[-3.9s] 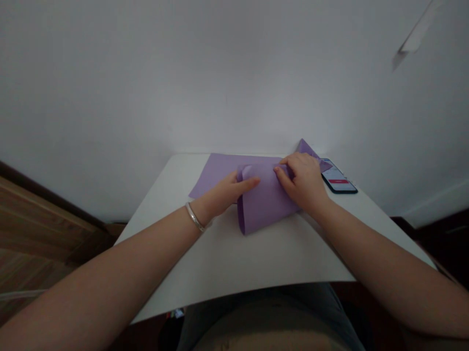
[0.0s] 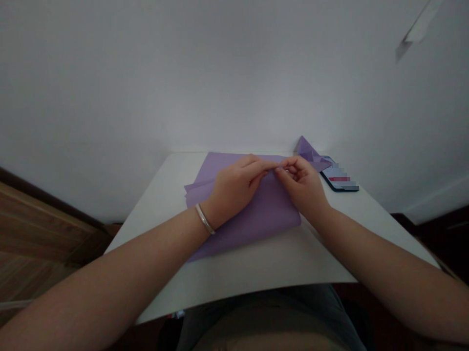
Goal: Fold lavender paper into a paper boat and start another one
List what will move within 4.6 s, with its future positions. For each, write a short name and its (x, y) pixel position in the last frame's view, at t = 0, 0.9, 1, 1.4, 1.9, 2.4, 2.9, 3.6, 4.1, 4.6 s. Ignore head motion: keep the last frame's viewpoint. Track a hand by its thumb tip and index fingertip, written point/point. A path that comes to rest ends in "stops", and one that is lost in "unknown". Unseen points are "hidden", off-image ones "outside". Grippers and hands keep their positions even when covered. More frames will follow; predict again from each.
lavender paper sheet: (248, 214) (248, 215) (248, 215) (270, 199) (270, 192) (266, 190) (259, 190) stops
left hand: (266, 172)/(276, 166) (267, 172)/(276, 166) (267, 172)/(276, 165) (249, 178)/(255, 170) (239, 172)/(239, 169) (231, 168)/(234, 164) (227, 166)/(234, 161) (223, 174)/(236, 173) (224, 178)/(236, 178) (244, 187)/(235, 182)
right hand: (274, 170)/(280, 169) (274, 170)/(279, 168) (275, 170)/(279, 167) (292, 162)/(296, 160) (298, 162)/(304, 163) (298, 163)/(292, 158) (286, 171)/(285, 166) (285, 171)/(279, 171) (279, 175)/(275, 174) (268, 187)/(274, 175)

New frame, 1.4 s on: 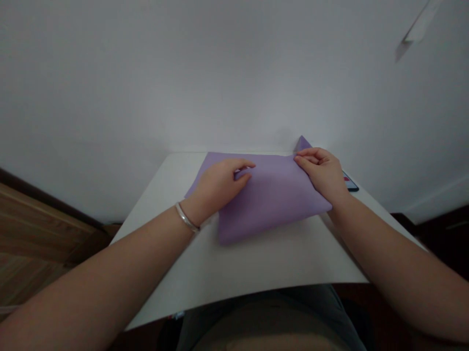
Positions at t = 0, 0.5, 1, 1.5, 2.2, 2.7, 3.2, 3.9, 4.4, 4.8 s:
lavender paper sheet: (270, 197) (270, 190) (266, 187) (259, 187) stops
left hand: (249, 175)/(254, 167) (238, 169)/(238, 166) (230, 165)/(233, 161) (226, 163)/(233, 158) (222, 171)/(235, 171) (223, 175)/(235, 176) (243, 184)/(234, 180) (248, 191)/(235, 178) (251, 192)/(254, 183) (257, 200)/(253, 184)
right hand: (293, 158)/(297, 156) (299, 159)/(306, 159) (298, 160)/(292, 155) (286, 168)/(286, 164) (285, 169)/(279, 169) (279, 173)/(275, 171) (268, 185)/(274, 173) (268, 193)/(274, 176) (268, 192)/(263, 189) (262, 199)/(263, 189)

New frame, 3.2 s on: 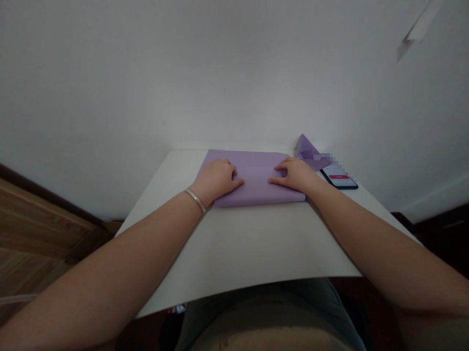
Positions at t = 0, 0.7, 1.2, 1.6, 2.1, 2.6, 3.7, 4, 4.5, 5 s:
left hand: (244, 180)/(235, 176) (249, 187)/(236, 174) (252, 188)/(255, 179) (258, 195)/(253, 181) (262, 204)/(254, 179) (260, 209)/(254, 177) (225, 216)/(241, 181) (231, 215)/(241, 181) (258, 207)/(263, 193) (261, 207)/(265, 193)
right hand: (269, 181)/(275, 170) (268, 189)/(274, 172) (269, 187)/(263, 185) (263, 194)/(263, 185) (261, 203)/(264, 185) (263, 205)/(265, 185) (299, 208)/(286, 187) (296, 207)/(285, 186) (271, 209)/(260, 197) (270, 200)/(263, 197)

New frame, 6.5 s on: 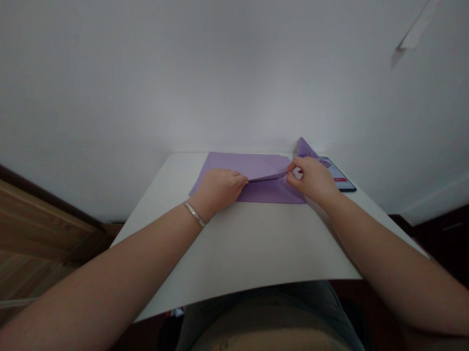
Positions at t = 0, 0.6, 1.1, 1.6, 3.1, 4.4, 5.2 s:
left hand: (245, 183)/(244, 184) (249, 183)/(250, 182) (250, 182)/(248, 185) (243, 181)/(243, 182) (227, 175)/(228, 176) (233, 167)/(238, 161) (260, 181)/(260, 159)
right hand: (291, 174)/(289, 173) (272, 179)/(269, 180) (263, 183)/(262, 186) (278, 176)/(274, 180) (279, 183)/(277, 184) (272, 190)/(270, 191) (269, 185)/(263, 181)

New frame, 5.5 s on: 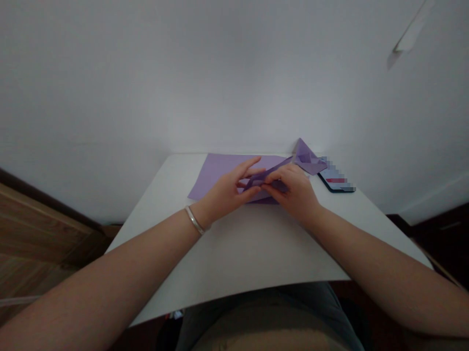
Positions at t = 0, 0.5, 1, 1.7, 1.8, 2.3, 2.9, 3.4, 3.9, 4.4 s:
left hand: (261, 190)/(261, 158) (252, 178)/(260, 167) (241, 169)/(246, 157) (241, 173)/(245, 167) (241, 173)/(244, 168) (241, 173)/(244, 165) (238, 169)/(245, 165) (239, 169)/(244, 164) (234, 168)/(240, 163) (235, 170)/(237, 164)
right hand: (264, 184)/(266, 185) (266, 182)/(263, 174) (275, 174)/(277, 169) (279, 172)/(284, 173) (280, 172)/(285, 173) (281, 171)/(284, 169) (283, 168)/(285, 167) (283, 168)/(282, 164) stops

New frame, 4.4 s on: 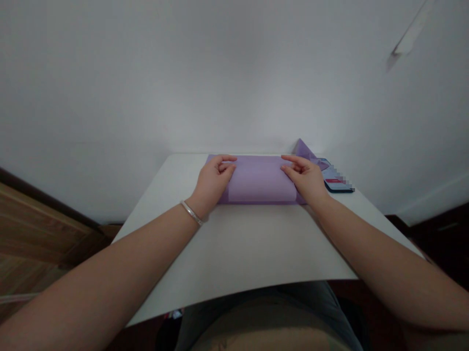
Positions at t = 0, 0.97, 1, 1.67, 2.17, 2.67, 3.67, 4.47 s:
lavender paper sheet: (259, 181) (258, 185) (258, 185) (258, 186) (255, 187) (253, 189) (253, 192) (254, 194)
left hand: (235, 167)/(237, 161) (231, 179)/(240, 181) (232, 179)/(240, 182) (241, 183)/(239, 184) (246, 189)/(239, 186) (247, 194)/(240, 185) (239, 203)/(244, 185) (235, 208)/(245, 186)
right hand: (281, 168)/(280, 162) (276, 177)/(268, 179) (276, 177)/(268, 180) (280, 178)/(270, 181) (262, 186)/(269, 184) (256, 193)/(269, 185) (257, 202)/(258, 189) (253, 206)/(260, 189)

